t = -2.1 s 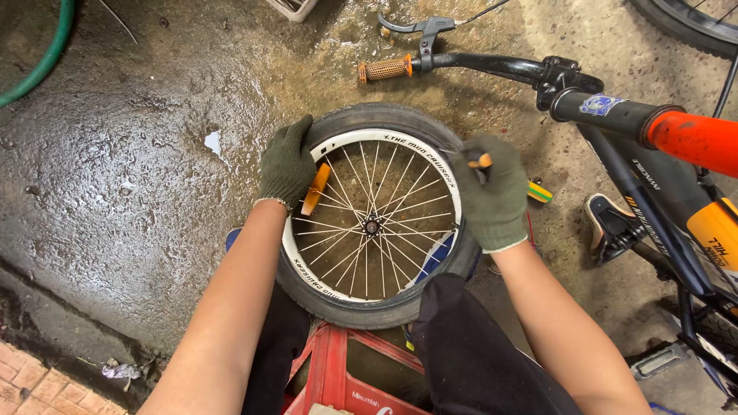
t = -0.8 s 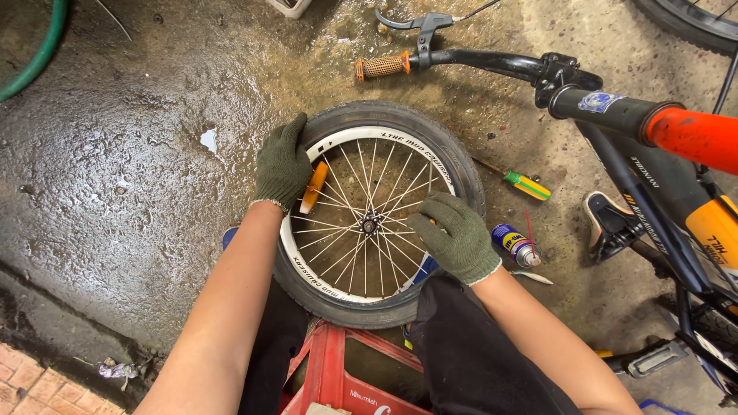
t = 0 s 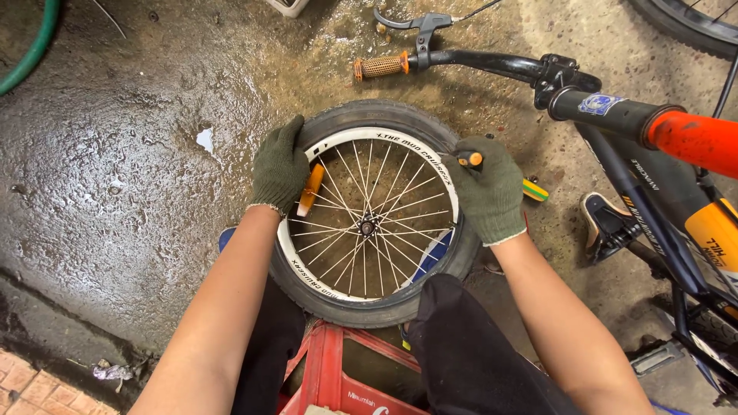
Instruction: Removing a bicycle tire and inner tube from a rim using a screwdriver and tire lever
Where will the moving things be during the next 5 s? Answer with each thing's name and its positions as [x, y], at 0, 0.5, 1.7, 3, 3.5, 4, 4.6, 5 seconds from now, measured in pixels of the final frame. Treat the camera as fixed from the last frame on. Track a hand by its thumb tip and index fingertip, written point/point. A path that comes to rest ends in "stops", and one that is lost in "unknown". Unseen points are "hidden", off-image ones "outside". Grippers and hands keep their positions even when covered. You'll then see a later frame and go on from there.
black bicycle tire: [372, 214] [370, 215] [364, 220] [328, 190] [162, 317] hidden hidden hidden
white spoked wheel rim: [367, 218] [367, 220] [358, 225] [333, 183] [101, 336] hidden hidden hidden
orange and black screwdriver: [466, 159] [464, 169] [481, 218] outside outside hidden hidden hidden
left hand: [299, 151]/[299, 119] [373, 111]/[358, 92] [372, 119]/[342, 121] [262, 155]/[237, 119] unknown
right hand: [449, 159]/[459, 148] [438, 168]/[456, 153] [466, 221]/[488, 205] outside outside unknown

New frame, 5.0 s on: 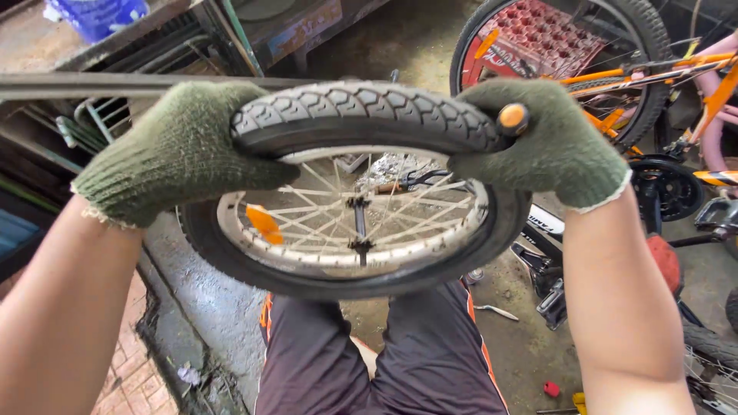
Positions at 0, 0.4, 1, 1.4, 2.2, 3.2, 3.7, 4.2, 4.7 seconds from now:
black bicycle tire: [355, 188] [371, 200] [371, 231] [381, 234] [395, 212] [390, 172] [375, 213] [381, 227] [373, 226]
white spoked wheel rim: [356, 212] [366, 213] [353, 244] [359, 251] [369, 232] [360, 180] [382, 237] [373, 212] [368, 227]
orange and black screwdriver: [512, 119] [521, 139] hidden hidden hidden [393, 205] [385, 213] [377, 221] hidden
left hand: [274, 183]/[291, 108] [324, 161]/[330, 128] [323, 170]/[318, 162] [318, 163]/[324, 154] [247, 229]/[271, 188] [304, 182]/[303, 137] [355, 236]/[339, 208] [371, 254]/[356, 228] [370, 254]/[346, 227]
right hand: [469, 178]/[451, 110] [482, 182]/[471, 134] [454, 150]/[448, 128] [457, 157]/[457, 141] [552, 191]/[550, 179] [381, 185]/[369, 190] [371, 215]/[385, 215] [384, 248]/[387, 249] [400, 264]/[402, 265]

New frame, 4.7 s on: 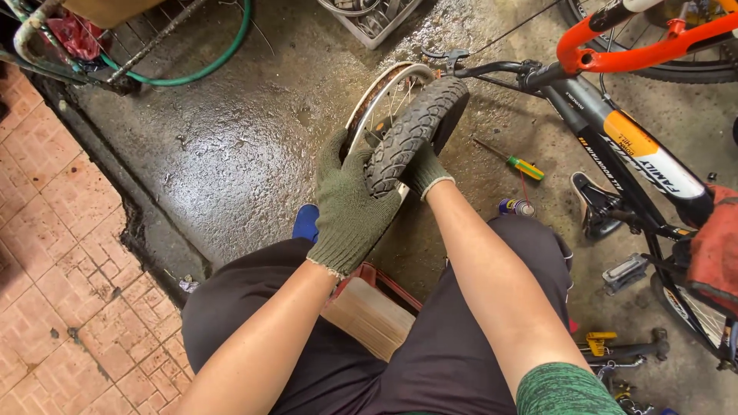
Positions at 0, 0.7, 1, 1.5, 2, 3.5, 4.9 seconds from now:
black bicycle tire: [409, 150] [408, 161] [411, 174] [425, 180] [440, 158] [420, 163] [432, 162]
white spoked wheel rim: [390, 129] [386, 150] [400, 167] [416, 174] [420, 144] [393, 157] [400, 172]
orange and black screwdriver: hidden hidden hidden [454, 180] [475, 148] [475, 135] hidden
left hand: [396, 191]/[366, 143] [397, 185]/[375, 155] [420, 188]/[375, 141] [446, 186]/[418, 147] [460, 167]/[421, 129] [455, 163]/[408, 119] [493, 272]/[492, 222]
right hand: [416, 175]/[417, 175] [429, 189]/[429, 188] [419, 180]/[419, 179] [443, 173]/[441, 172] [457, 145]/[457, 148] [465, 133]/[469, 133] [442, 121]/[438, 125]

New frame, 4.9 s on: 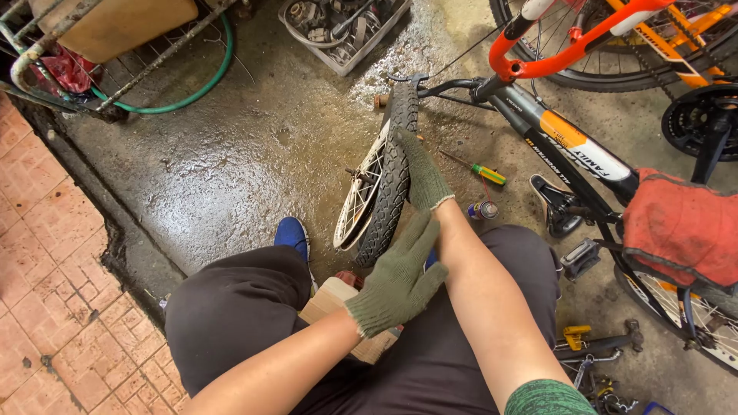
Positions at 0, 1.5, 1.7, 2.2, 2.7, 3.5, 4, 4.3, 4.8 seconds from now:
black bicycle tire: [392, 173] [389, 179] [386, 180] [384, 182] [385, 184] [384, 188] [391, 182] stops
white spoked wheel rim: [363, 184] [352, 169] [362, 177] [370, 184] [368, 187] [371, 190] [382, 185] [378, 186] [374, 183]
left hand: [443, 265]/[440, 220] [339, 141]/[341, 146] [348, 141]/[352, 147] [357, 149]/[369, 158] [376, 170]/[363, 156] [385, 179]/[389, 167] [394, 165]/[394, 164] [383, 161]/[393, 162] [387, 158]/[394, 160]
right hand: [396, 135]/[395, 140] [389, 154]/[413, 151] [384, 157]/[410, 153] [391, 166]/[405, 160] [397, 165]/[408, 158] [385, 180]/[408, 177] [398, 195]/[435, 152] [399, 182]/[426, 156] [405, 174]/[427, 156]

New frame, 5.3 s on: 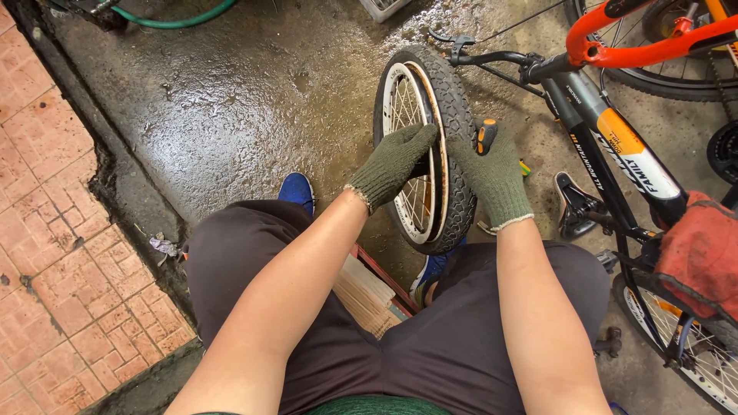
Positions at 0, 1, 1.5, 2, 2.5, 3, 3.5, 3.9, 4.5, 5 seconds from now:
black bicycle tire: [427, 151] [431, 150] [429, 157] [431, 160] [427, 157] [422, 162] [430, 164] [430, 177] [424, 182] [424, 186]
white spoked wheel rim: [413, 152] [418, 155] [414, 159] [416, 161] [410, 159] [435, 150] [437, 149] [431, 157] [425, 163] [418, 174]
orange and black screwdriver: [487, 138] [492, 142] [498, 152] [496, 160] [494, 159] [505, 148] [521, 136] [518, 127] [500, 147] [496, 158]
left hand: [433, 128]/[432, 130] [394, 77]/[401, 93] [442, 219]/[435, 209] [436, 171]/[434, 186] [449, 177]/[459, 186] [461, 176]/[461, 182] [467, 179]/[468, 195] [462, 180]/[469, 184] [436, 205]/[438, 185] [432, 197]/[434, 211]
right hand: [454, 125]/[487, 119] [445, 165]/[485, 133] [448, 148]/[501, 136] [451, 149]/[510, 138] [463, 139]/[490, 145] [479, 143]/[487, 141] [476, 130]/[491, 124] [482, 126]/[498, 124] [471, 141]/[496, 144] [461, 145]/[507, 145]

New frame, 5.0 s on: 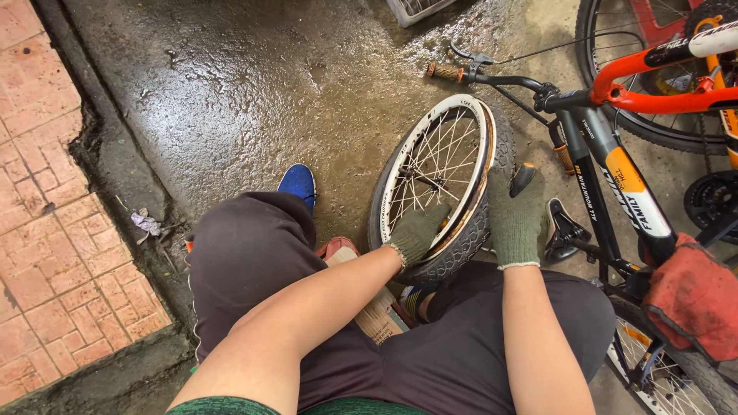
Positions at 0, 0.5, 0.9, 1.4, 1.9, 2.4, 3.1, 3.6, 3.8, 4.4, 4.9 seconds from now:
black bicycle tire: [444, 194] [443, 196] [457, 193] [451, 200] [448, 198] [448, 186] [457, 184] [447, 181] [449, 185] [442, 182] [436, 182]
orange and black screwdriver: [521, 180] [513, 199] [519, 196] [505, 203] [512, 216] [525, 185] [529, 180] [518, 169] [519, 171] [509, 164] [509, 168]
left hand: [447, 205]/[442, 219] [433, 223]/[435, 216] [428, 187]/[407, 184] [454, 201]/[448, 185] [456, 251]/[439, 227] [473, 258]/[465, 213] [481, 224]/[468, 204] [469, 204]/[457, 203] [461, 205]/[448, 210] [460, 197]/[447, 203] [456, 193]/[447, 201]
right hand: [493, 160]/[531, 169] [457, 192]/[517, 185] [460, 180]/[527, 177] [454, 193]/[510, 176] [470, 193]/[513, 193] [476, 190]/[524, 169] [493, 171]/[537, 164] [527, 170]/[519, 164] [505, 171]/[495, 174] [487, 163]/[509, 153] [505, 164]/[495, 153]

